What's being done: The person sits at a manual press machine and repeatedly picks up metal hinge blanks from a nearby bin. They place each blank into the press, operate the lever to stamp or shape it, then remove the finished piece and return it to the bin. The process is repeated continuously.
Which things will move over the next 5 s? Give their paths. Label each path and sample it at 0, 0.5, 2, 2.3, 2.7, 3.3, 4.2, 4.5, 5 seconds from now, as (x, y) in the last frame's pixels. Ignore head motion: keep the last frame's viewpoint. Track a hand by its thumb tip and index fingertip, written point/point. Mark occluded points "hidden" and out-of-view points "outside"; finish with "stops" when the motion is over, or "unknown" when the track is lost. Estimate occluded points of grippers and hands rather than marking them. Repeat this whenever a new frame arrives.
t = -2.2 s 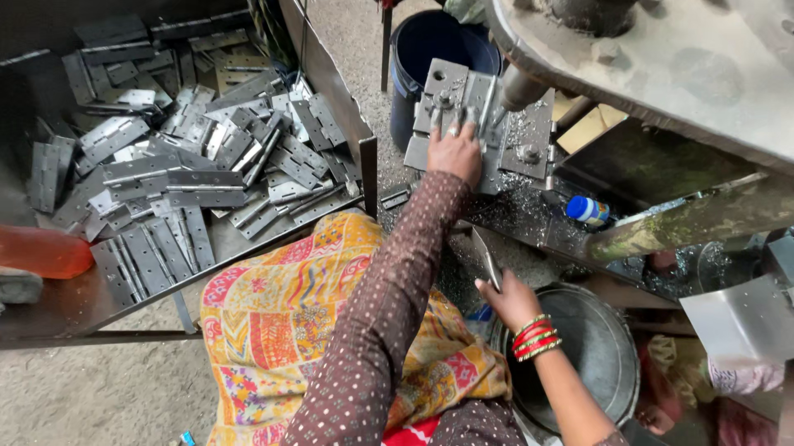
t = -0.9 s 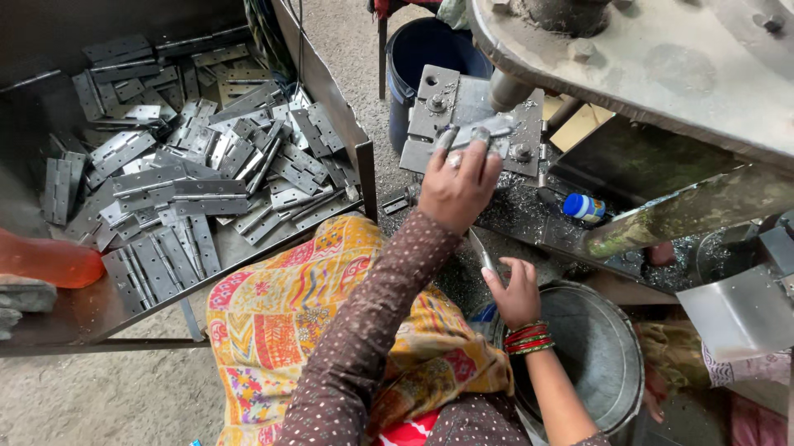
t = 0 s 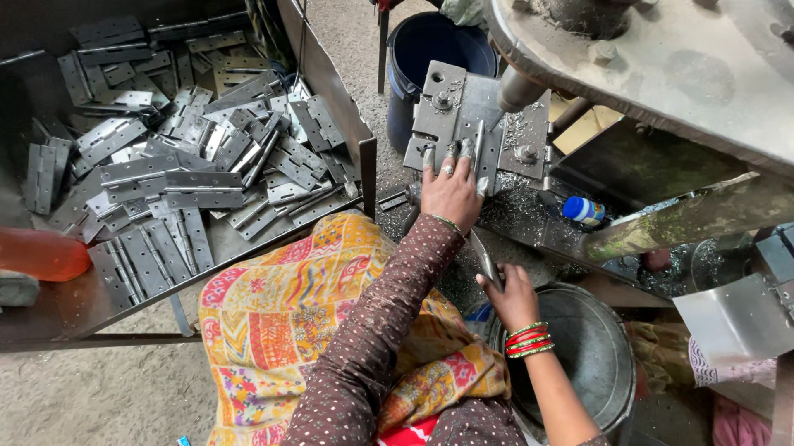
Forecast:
steel press lever handle: (485, 260) (481, 268) (487, 263) (475, 268) (500, 255) (506, 250) (489, 258) stops
steel hinge with holes: (479, 151) (479, 149) (487, 102) (479, 94) (489, 101) stops
steel hinge with holes: (155, 254) (155, 254) (155, 254) (155, 254) (155, 254) (155, 254) (177, 231) (214, 218) (360, 151)
left hand: (474, 188)/(466, 169) (472, 179)/(467, 165) (476, 145)/(476, 142) (469, 152)/(469, 152) (301, 193)/(288, 175) (204, 239)/(158, 241) (222, 238)/(200, 228) (215, 236)/(209, 222) (356, 153)/(338, 138)
right hand: (480, 278)/(501, 268) (478, 286)/(493, 287) (481, 286)/(496, 291) (467, 285)/(481, 287) (491, 283)/(503, 288) (496, 276)/(507, 280) (479, 279)/(490, 286) (479, 283)/(490, 291) (482, 285)/(493, 289)

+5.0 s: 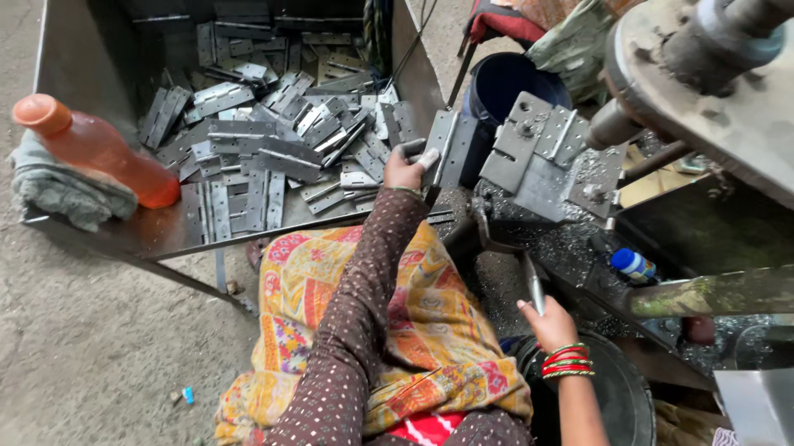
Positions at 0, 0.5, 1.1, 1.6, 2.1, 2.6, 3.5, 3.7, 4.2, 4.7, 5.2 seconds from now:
steel press lever handle: (533, 284) (536, 288) (544, 282) (515, 293) (527, 289) (530, 291) (513, 295) (520, 296) (513, 296) (538, 290) (536, 283)
steel hinge with holes: (562, 136) (562, 136) (562, 136) (573, 124) (571, 120) hidden hidden hidden hidden hidden hidden
steel hinge with holes: (448, 150) (474, 168) (553, 183) (563, 168) (561, 161) (560, 166) (573, 146) (573, 147) (581, 132) (570, 193) (572, 160)
left hand: (438, 153)/(424, 137) (459, 165)/(444, 149) (535, 214)/(533, 189) (543, 195)/(538, 190) (539, 195)/(535, 185) (540, 188)/(535, 181) (550, 180)/(545, 173) (546, 183)/(543, 175) (551, 167)/(546, 165) (542, 231)/(544, 212) (577, 189)/(581, 180)
right hand: (520, 304)/(529, 313) (522, 303)/(536, 313) (531, 302)/(550, 307) (509, 306)/(523, 313) (519, 312)/(533, 321) (519, 310)/(535, 318) (505, 307)/(517, 315) (509, 311)/(519, 319) (501, 308)/(513, 315) (526, 301)/(535, 308) (524, 303)/(535, 312)

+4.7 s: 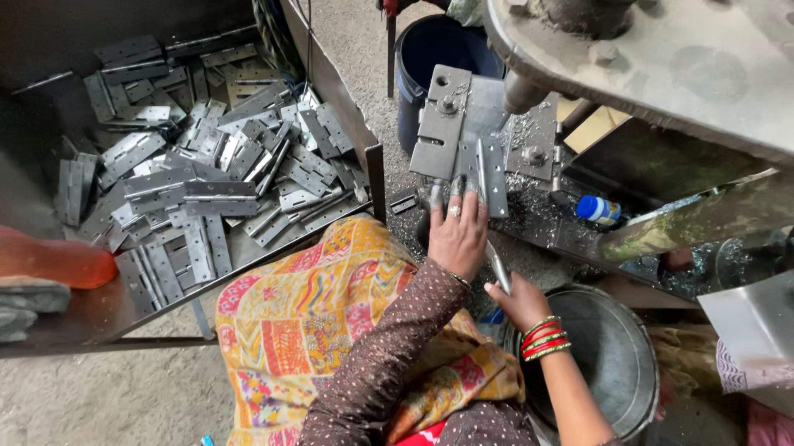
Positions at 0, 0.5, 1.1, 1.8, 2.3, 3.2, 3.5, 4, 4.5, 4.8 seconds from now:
steel hinge with holes: (481, 176) (470, 141) (481, 158) (479, 141) (478, 131) (484, 119) (487, 115) (487, 100) stops
steel hinge with holes: (220, 198) (220, 198) (220, 198) (220, 198) (220, 198) (220, 198) (220, 198) (220, 198) (220, 198) (206, 182)
left hand: (474, 215)/(472, 195) (495, 164)/(496, 154) (477, 192)/(468, 173) (468, 175)/(465, 163) (469, 171)/(465, 161) (478, 156)/(474, 150) (475, 156)/(473, 148) (474, 139)/(472, 137) (308, 202)/(306, 179) (209, 201)/(207, 168)

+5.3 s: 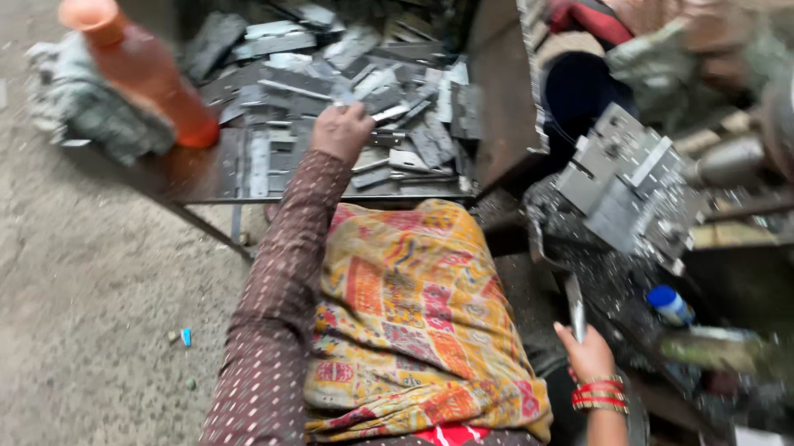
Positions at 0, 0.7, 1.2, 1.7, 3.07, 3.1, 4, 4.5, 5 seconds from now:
steel press lever handle: (574, 307) (578, 316) (575, 315) (562, 314) (550, 318) (550, 318) (565, 320) (566, 320) (584, 319)
steel hinge with holes: (650, 164) (650, 164) (659, 164) (668, 154) hidden hidden hidden hidden hidden
steel hinge with holes: (359, 119) (626, 225) (633, 219) (638, 213) (642, 196) (641, 197) (663, 178) (667, 179) (640, 268)
left hand: (371, 133)/(369, 128) (625, 259)/(610, 227) (629, 261)/(620, 225) (631, 246)/(621, 228) (619, 233)/(618, 223) (620, 234)/(620, 222) (636, 208)/(634, 204) (644, 206)/(639, 205) (640, 273)/(649, 266)
right hand: (558, 324)/(565, 338) (560, 337)/(572, 349) (559, 333)/(570, 343) (545, 331)/(553, 339) (538, 331)/(547, 338) (540, 331)/(550, 340) (550, 341)/(558, 359) (550, 338)/(556, 353) (568, 336)/(575, 350)

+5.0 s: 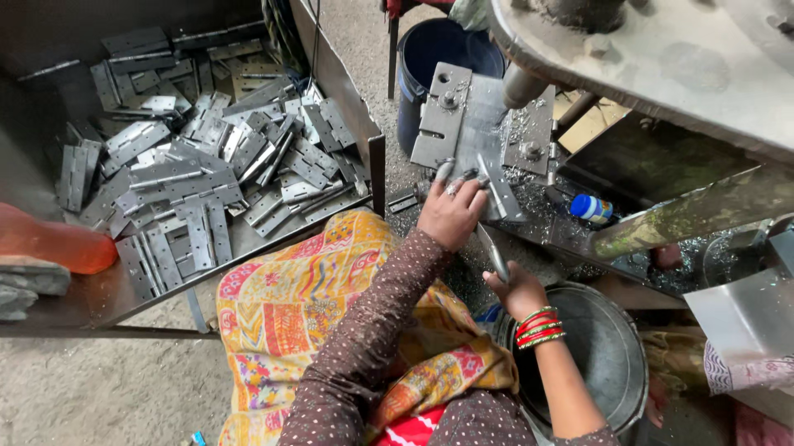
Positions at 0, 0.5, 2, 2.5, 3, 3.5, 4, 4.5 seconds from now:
steel press lever handle: (493, 254) (494, 255) (486, 261) (482, 268) (492, 257) (490, 259) (478, 269) (491, 258)
steel hinge with holes: (493, 191) (456, 140) (488, 123) (486, 117) (489, 107) (495, 100) (483, 103) (485, 99)
left hand: (479, 198)/(482, 188) (465, 156)/(457, 136) (473, 165)/(471, 157) (478, 147)/(476, 139) (475, 147)/(475, 144) (480, 142)/(477, 135) (462, 147)/(460, 142) (259, 206)/(240, 190)
right hand: (485, 275)/(501, 283) (486, 275)/(502, 277) (474, 281)/(488, 284) (476, 282)/(492, 287) (487, 287)/(503, 292) (481, 279)/(494, 282) (470, 285)/(485, 287) (484, 287)/(495, 294)

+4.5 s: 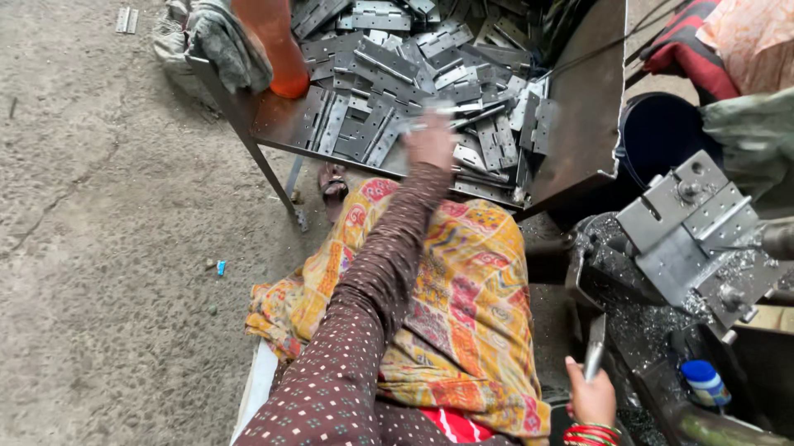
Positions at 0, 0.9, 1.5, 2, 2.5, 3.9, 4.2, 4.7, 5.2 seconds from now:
steel press lever handle: (594, 347) (599, 341) (600, 344) (609, 346) (567, 340) (578, 354) (568, 351) (597, 346) (601, 351)
steel hinge with holes: (723, 219) (723, 219) (723, 219) (730, 211) (741, 206) hidden hidden hidden hidden
steel hinge with holes: (380, 136) (461, 134) (681, 239) (696, 260) (702, 254) (725, 244) (739, 227) (721, 242) (719, 293)
left hand: (449, 145)/(447, 121) (459, 162)/(449, 122) (671, 274)/(657, 234) (676, 291)/(670, 270) (665, 277)/(664, 263) (683, 262)/(684, 257) (698, 248)/(693, 244) (676, 276)/(675, 268) (727, 301)/(727, 300)
right hand: (567, 364)/(569, 377) (578, 352)/(580, 368) (577, 358)/(584, 373) (591, 361)/(605, 373) (550, 348)/(558, 358) (563, 365)/(568, 381) (553, 357)/(559, 369) (576, 364)/(583, 379) (580, 363)/(586, 377)

